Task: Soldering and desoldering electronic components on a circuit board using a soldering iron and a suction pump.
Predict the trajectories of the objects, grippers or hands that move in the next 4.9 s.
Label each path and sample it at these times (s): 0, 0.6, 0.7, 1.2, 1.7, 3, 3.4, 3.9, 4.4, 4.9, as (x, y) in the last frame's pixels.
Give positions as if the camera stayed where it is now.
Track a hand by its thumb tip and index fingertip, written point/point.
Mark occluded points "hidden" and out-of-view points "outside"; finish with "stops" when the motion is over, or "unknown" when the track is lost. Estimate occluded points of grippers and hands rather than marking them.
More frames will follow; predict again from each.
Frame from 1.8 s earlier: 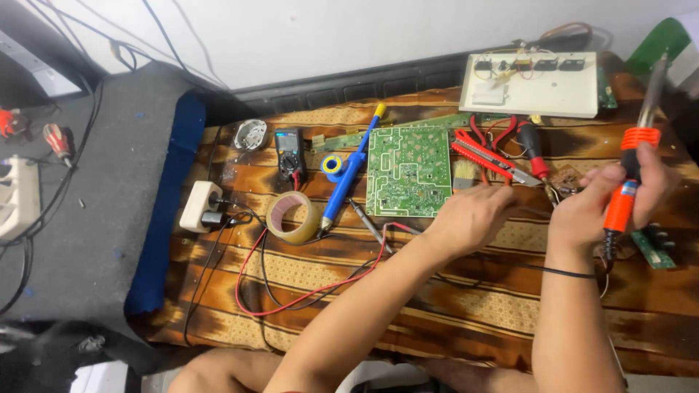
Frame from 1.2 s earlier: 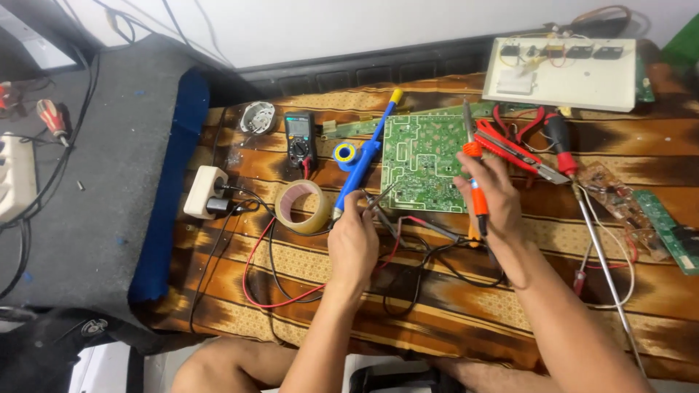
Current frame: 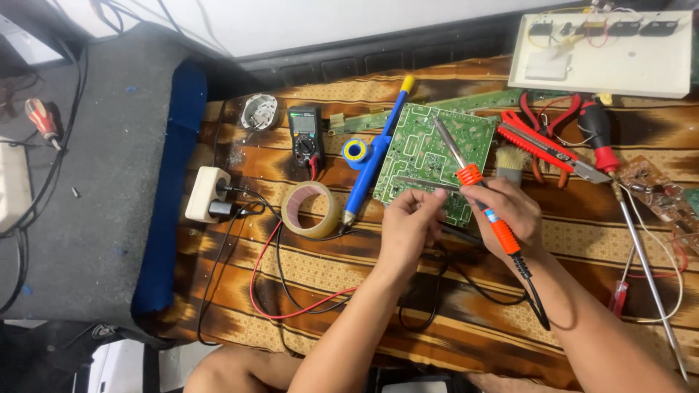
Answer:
orange and black soldering iron: (475, 186) (523, 162) (532, 161) (523, 171) stops
metal tweezers: (426, 183) (391, 169) (395, 174) (393, 182) (398, 182) (407, 194) stops
left hand: (445, 192)/(441, 201) (404, 163)/(398, 166) (407, 167)/(406, 164) (406, 169)/(404, 170) (409, 173)/(408, 174) (419, 178)/(417, 180) stops
right hand: (467, 194)/(461, 189) (543, 163)/(526, 148) (555, 157)/(540, 161) (545, 163)/(527, 170) (539, 164)/(524, 171) (541, 163)/(524, 170) (540, 167)/(525, 177) (540, 165)/(526, 173) (539, 167)/(524, 180) (538, 169)/(527, 181)

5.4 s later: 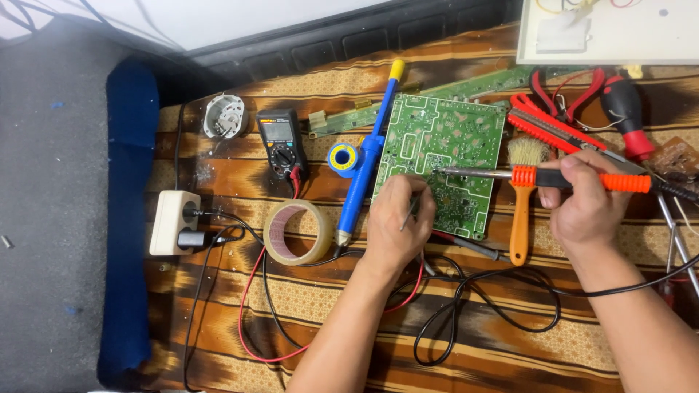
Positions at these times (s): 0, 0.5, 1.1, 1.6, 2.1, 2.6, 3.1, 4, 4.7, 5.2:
orange and black soldering iron: (543, 177) (542, 179) (543, 180) (544, 183) (541, 190) (539, 194) (540, 192) (542, 187) (547, 178) (546, 179)
metal tweezers: (410, 211) (399, 202) (405, 201) stops
left hand: (423, 190)/(422, 190) (401, 172)/(406, 154) (403, 175)/(404, 151) (404, 175)/(403, 151) (403, 175)/(402, 152) (403, 175)/(402, 151) (403, 175)/(402, 150) (398, 173)/(400, 153) (407, 172)/(406, 153) (407, 172)/(407, 153)
right hand: (566, 168)/(550, 179) (566, 171)/(552, 183) (566, 170)/(556, 189) (567, 174)/(552, 185) (564, 184)/(543, 187) (563, 186)/(540, 188) (565, 181)/(540, 185) (567, 171)/(546, 180) (570, 160)/(557, 172) (569, 161)/(553, 173)

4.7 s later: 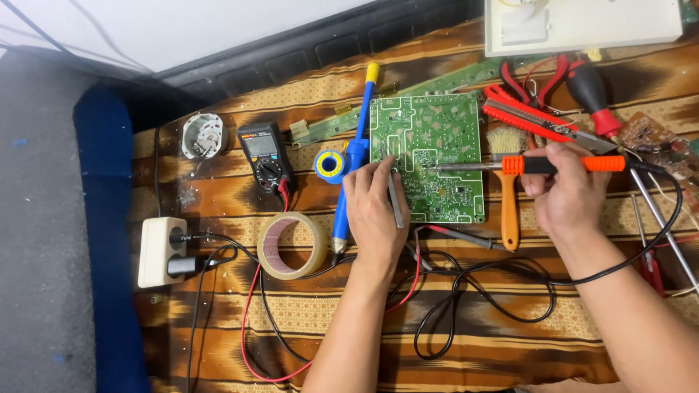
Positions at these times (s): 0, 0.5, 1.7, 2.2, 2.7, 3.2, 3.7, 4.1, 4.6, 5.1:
left hand: (394, 174)/(391, 155) (394, 174)/(391, 155) (394, 174)/(392, 155) (395, 174)/(393, 154) (395, 174)/(393, 154) (404, 171)/(391, 153) (401, 175)/(394, 159) (405, 176)/(397, 168) (401, 173)/(396, 168) (400, 178)/(401, 174)

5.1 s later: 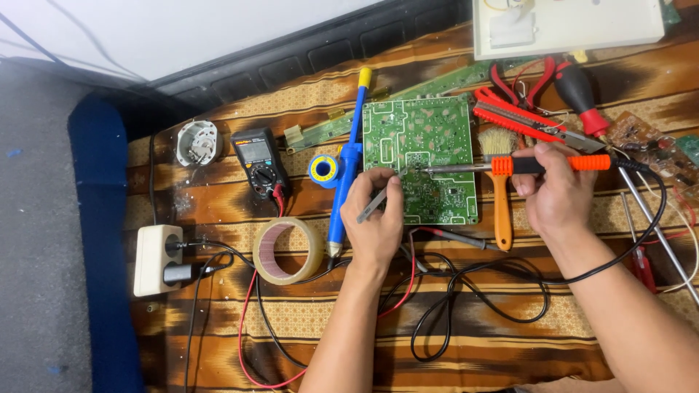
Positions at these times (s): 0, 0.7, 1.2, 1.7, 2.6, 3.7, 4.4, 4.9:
metal tweezers: (380, 198) (395, 201) (405, 154) (402, 139) (377, 133) (372, 160) (408, 166) (397, 150)
left hand: (392, 180)/(393, 176) (408, 186)/(406, 179) (412, 161)/(414, 156) (412, 155)/(399, 174) (399, 139)/(398, 144) (395, 160)/(394, 157) (416, 167)/(411, 168) (414, 165)/(399, 171)

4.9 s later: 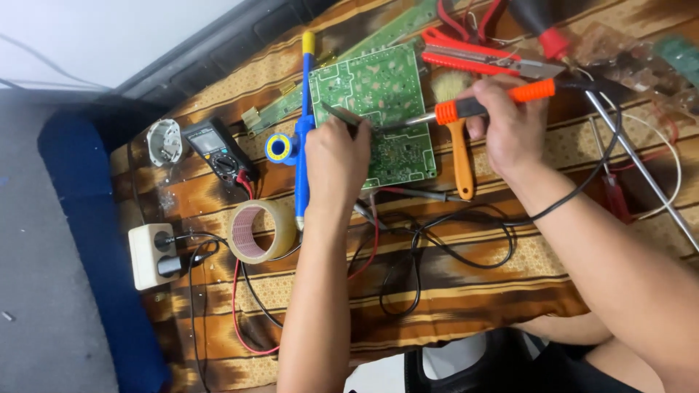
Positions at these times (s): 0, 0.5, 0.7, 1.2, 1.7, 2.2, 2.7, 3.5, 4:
metal tweezers: (345, 117) (343, 111) (345, 105) (329, 117) (298, 154) (306, 147) (317, 141) (319, 141) (308, 144)
left hand: (365, 129)/(352, 137) (369, 126)/(359, 131) (368, 121)/(359, 126) (362, 123)/(358, 126) (322, 126)/(323, 126) (331, 124)/(331, 123) (337, 127)/(339, 129) (339, 127)/(341, 130) (321, 125)/(335, 126)
right hand: (476, 85)/(461, 96) (473, 85)/(460, 92) (476, 85)/(462, 92) (473, 85)/(458, 94) (481, 84)/(467, 99) (488, 80)/(478, 96) stops

